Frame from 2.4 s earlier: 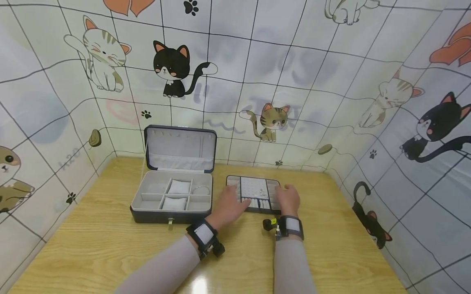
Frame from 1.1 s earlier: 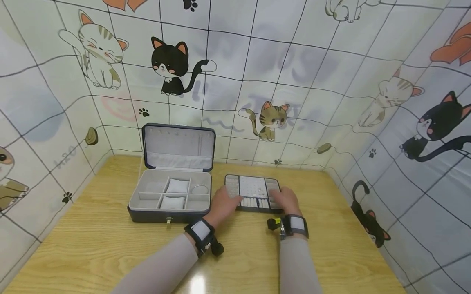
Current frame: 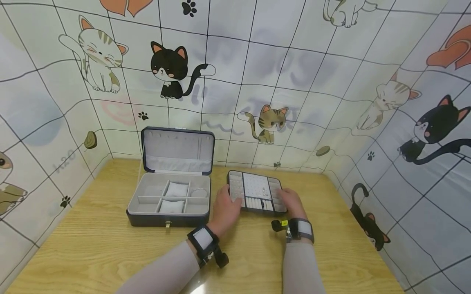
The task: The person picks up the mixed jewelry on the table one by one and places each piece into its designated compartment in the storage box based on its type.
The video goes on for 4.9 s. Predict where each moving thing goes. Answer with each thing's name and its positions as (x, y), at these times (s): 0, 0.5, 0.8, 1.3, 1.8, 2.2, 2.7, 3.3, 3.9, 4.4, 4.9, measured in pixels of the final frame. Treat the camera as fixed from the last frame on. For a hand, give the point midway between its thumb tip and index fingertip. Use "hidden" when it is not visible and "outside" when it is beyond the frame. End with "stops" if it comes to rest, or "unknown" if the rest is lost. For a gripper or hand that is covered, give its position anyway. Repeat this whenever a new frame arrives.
gray compartmented jewelry tray: (256, 192) (258, 189) (260, 186) (255, 183) (254, 181) (246, 179) (240, 180) (229, 180) (223, 179) (218, 179) (215, 179)
left hand: (236, 191) (235, 189) (234, 185) (229, 179) (226, 178) (218, 174) (212, 175) (199, 178) (191, 177) (185, 177) (181, 177)
right hand: (281, 193) (291, 188) (291, 186) (286, 183) (285, 181) (277, 180) (271, 181) (262, 180) (256, 179) (252, 178) (249, 176)

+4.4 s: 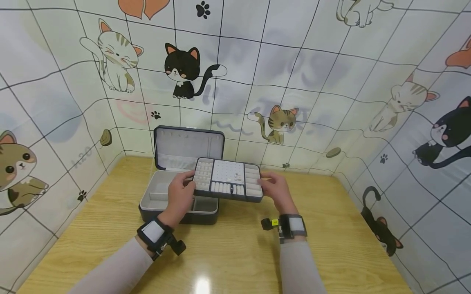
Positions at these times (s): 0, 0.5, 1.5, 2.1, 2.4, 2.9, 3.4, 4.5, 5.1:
gray compartmented jewelry tray: (227, 178) (224, 178) (217, 177) (211, 178) (209, 179) (205, 180) (200, 179) (190, 182) (185, 183)
left hand: (195, 176) (191, 176) (183, 174) (178, 174) (177, 174) (173, 175) (168, 174) (157, 175) (153, 175)
right hand: (261, 178) (258, 176) (251, 175) (246, 176) (244, 177) (240, 178) (236, 179) (225, 184) (220, 187)

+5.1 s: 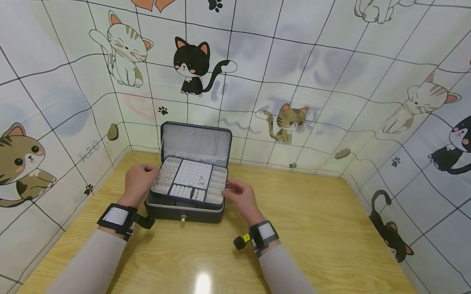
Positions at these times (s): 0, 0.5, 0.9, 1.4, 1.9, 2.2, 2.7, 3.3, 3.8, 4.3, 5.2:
gray compartmented jewelry tray: (191, 180) (190, 181) (190, 181) (190, 183) (189, 184) (189, 185) (190, 186) (189, 187) stops
left hand: (159, 172) (159, 171) (161, 173) (161, 175) (161, 177) (160, 177) (161, 180) (158, 185) (159, 185) (160, 184) (163, 169)
right hand: (227, 186) (226, 187) (225, 188) (225, 188) (225, 190) (225, 189) (225, 189) (225, 189) (225, 189) (224, 189) (231, 177)

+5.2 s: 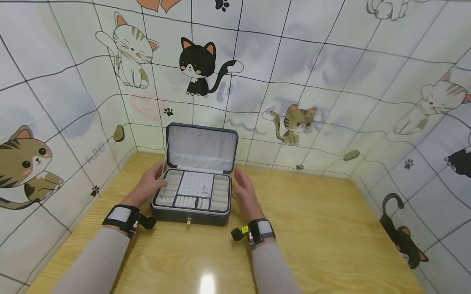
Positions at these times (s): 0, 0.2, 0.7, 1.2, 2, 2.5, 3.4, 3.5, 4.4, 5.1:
navy jewelry box with hinged lid: (199, 167) (199, 167) (199, 167) (198, 167) (196, 170) (194, 171) (192, 179) (192, 180) (190, 191) (188, 194)
left hand: (168, 171) (169, 171) (170, 167) (168, 167) (162, 163) (165, 165) (161, 167) (163, 167) (162, 181) (163, 185)
right hand: (236, 178) (235, 179) (235, 178) (235, 179) (237, 173) (236, 176) (235, 178) (235, 179) (234, 189) (234, 192)

